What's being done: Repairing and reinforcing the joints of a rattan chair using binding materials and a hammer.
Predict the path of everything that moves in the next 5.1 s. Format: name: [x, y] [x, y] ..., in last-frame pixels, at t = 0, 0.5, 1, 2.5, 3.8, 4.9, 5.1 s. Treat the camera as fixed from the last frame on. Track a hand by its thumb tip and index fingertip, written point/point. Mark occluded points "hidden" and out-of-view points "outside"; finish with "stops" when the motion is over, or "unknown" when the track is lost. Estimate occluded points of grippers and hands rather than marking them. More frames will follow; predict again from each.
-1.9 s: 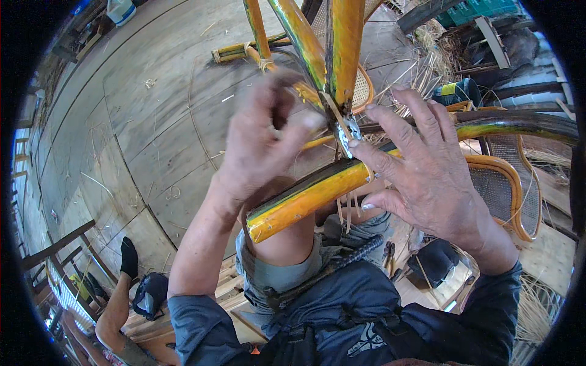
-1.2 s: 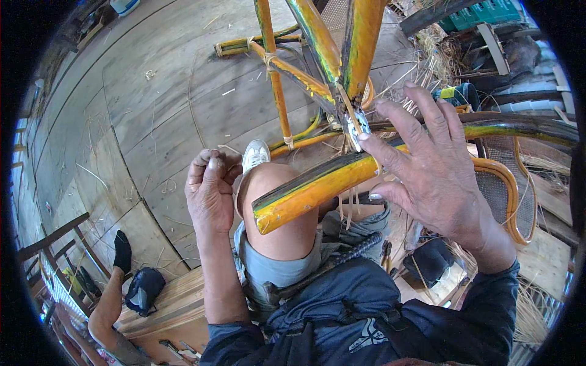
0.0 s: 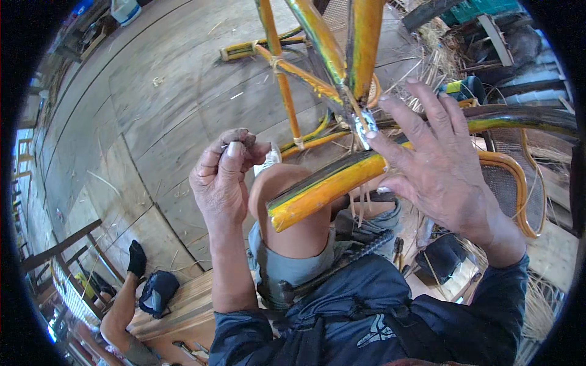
ball-peen hammer: [333, 267] [333, 267] [333, 267] [387, 242] [436, 205] [449, 197] [441, 199]
rattan binding strip: [359, 112] [366, 116] [377, 149] [367, 158] [378, 158] [372, 150] [370, 150]
small nail: [226, 146] [364, 136] [367, 138] hidden hidden hidden hidden
left hand: [236, 148]/[239, 130] [343, 140]/[353, 130] [357, 141]/[366, 131] [351, 136]/[363, 125] [361, 145]/[377, 130] [345, 144]/[370, 125] [341, 137]/[368, 122]
right hand: [397, 187]/[381, 139] [398, 192]/[384, 139] [409, 192]/[403, 140] [403, 269]/[406, 247] [427, 257]/[434, 230] [428, 252]/[423, 243] [423, 250]/[418, 245]

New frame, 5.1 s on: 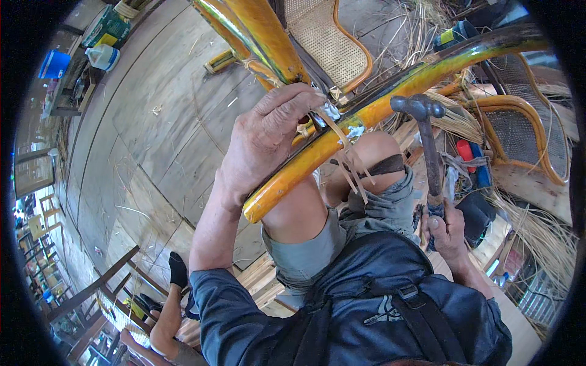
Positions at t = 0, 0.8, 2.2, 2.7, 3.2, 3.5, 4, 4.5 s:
ball-peen hammer: [431, 160] [421, 133] [428, 115] [388, 144] [391, 140] [408, 136] [382, 136] [400, 137]
left hand: [303, 123]/[319, 102] [310, 106]/[291, 100] [312, 97]/[295, 86] unknown
right hand: [430, 218]/[428, 213] [437, 204]/[443, 176] [451, 207]/[460, 177] [438, 200]/[444, 169] [434, 198]/[441, 172] [435, 195]/[443, 170] stops

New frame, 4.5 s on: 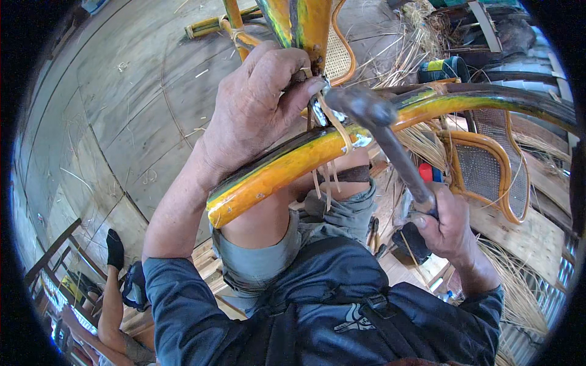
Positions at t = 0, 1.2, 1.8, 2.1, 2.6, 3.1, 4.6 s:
ball-peen hammer: [397, 157] [379, 226] [383, 227] stops
yellow rattan chair frame: [325, 102] [277, 71] [288, 85] [297, 86] [299, 83] [242, 54] [321, 84]
rattan binding strip: [335, 124] [333, 140] [333, 140] [331, 127] [312, 125] [295, 122] [342, 122]
black-handled scissors: hidden hidden hidden hidden hidden [348, 254] [432, 217]
left hand: [312, 88]/[304, 66] [207, 106]/[203, 102] [232, 81]/[219, 66] [283, 63]/[259, 39] [270, 57]/[254, 38] [249, 49]/[231, 37] [300, 51]/[280, 29]
right hand: [410, 214]/[419, 194] [354, 243]/[358, 234] [364, 239]/[372, 234] [372, 236]/[377, 235] [375, 228]/[384, 218] [377, 235]/[381, 233] [419, 227]/[420, 214]

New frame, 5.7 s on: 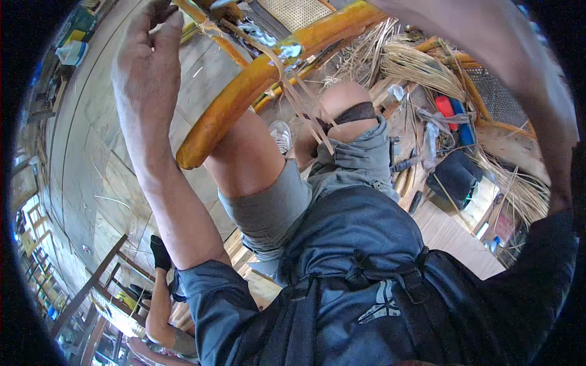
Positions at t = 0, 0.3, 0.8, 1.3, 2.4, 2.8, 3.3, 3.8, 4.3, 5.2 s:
yellow rattan chair frame: [261, 37] [259, 40] [247, 47] [241, 39] [250, 60] [242, 60] [250, 53] [246, 56] [251, 41] [225, 27]
rattan binding strip: [261, 48] [259, 51] [249, 69] [265, 98] [271, 68] [304, 81] [276, 61] [260, 59] [256, 59] [235, 51]
black-handled scissors: [459, 101] [463, 92] [414, 175] [417, 193] stops
left hand: [187, 16]/[175, 8] [225, 25]/[200, 8] [223, 32]/[200, 10] [187, 79]/[176, 59] [255, 87]/[218, 67] [263, 76]/[222, 67] [272, 72]/[224, 66] [265, 72]/[223, 67] [245, 31]/[216, 33] [230, 10]/[204, 17]
right hand: outside [443, 110]/[449, 101] [406, 182]/[419, 177] [329, 118]/[324, 108] [325, 133]/[309, 109] [303, 38]/[309, 33] [240, 16]/[259, 0] [229, 9]/outside [237, 9]/[237, 2] [263, 84]/[272, 82]

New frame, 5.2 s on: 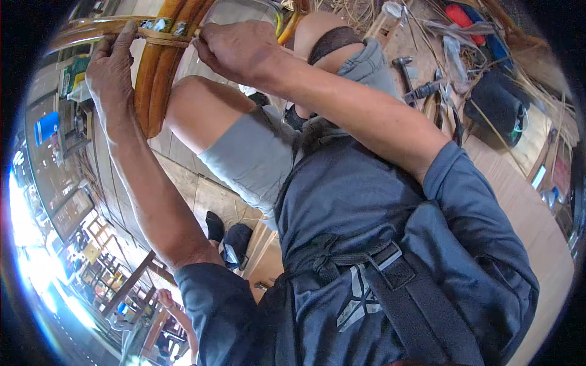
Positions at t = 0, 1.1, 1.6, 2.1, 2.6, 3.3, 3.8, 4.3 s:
yellow rattan chair frame: [151, 27] [151, 43] [142, 50] [172, 30] [160, 28] [164, 33] [158, 30] [156, 27]
rattan binding strip: [165, 38] [160, 65] [155, 75] [180, 50] [172, 33] [168, 48] [170, 37] [166, 31]
left hand: [136, 22]/[132, 32] [131, 43]/[125, 47] [124, 51]/[118, 51] [144, 41]/[138, 31] [152, 27]/[143, 21] [154, 45]/[140, 37] [153, 35]/[144, 29] [156, 30]/[144, 22]
right hand: [198, 49]/[214, 42] [429, 72]/[430, 67] [412, 67]/[414, 63] [423, 75]/[421, 73] [419, 25]/[415, 20] [313, 41]/[308, 30] [154, 6]/[145, 5] [156, 20]/[157, 14]

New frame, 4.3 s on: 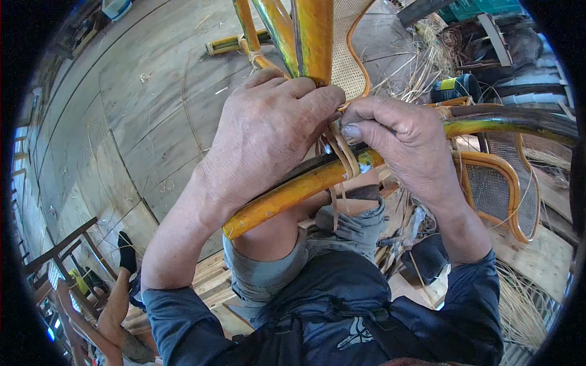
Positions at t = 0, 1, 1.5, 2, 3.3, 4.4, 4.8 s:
ball-peen hammer: [396, 242] [396, 242] [396, 242] hidden [392, 199] [376, 191] [385, 188]
yellow rattan chair frame: [337, 130] [331, 136] [337, 133] [324, 135] [332, 130] stops
rattan binding strip: [343, 151] [340, 153] [344, 161] hidden [333, 154] [332, 158] [326, 148]
small nail: [340, 124] [336, 127] [335, 133] hidden [330, 133] [324, 133] hidden
left hand: [324, 120]/[332, 102] [310, 120]/[323, 101] [325, 140]/[332, 125] [307, 135]/[322, 124] [316, 136]/[325, 124] [314, 138]/[325, 124] [300, 140]/[302, 115]
right hand: [351, 131]/[351, 119] [355, 148]/[355, 130] [357, 147]/[351, 125] [352, 141]/[352, 120] [405, 250]/[397, 234] [400, 238]/[399, 231] [411, 235]/[400, 230]

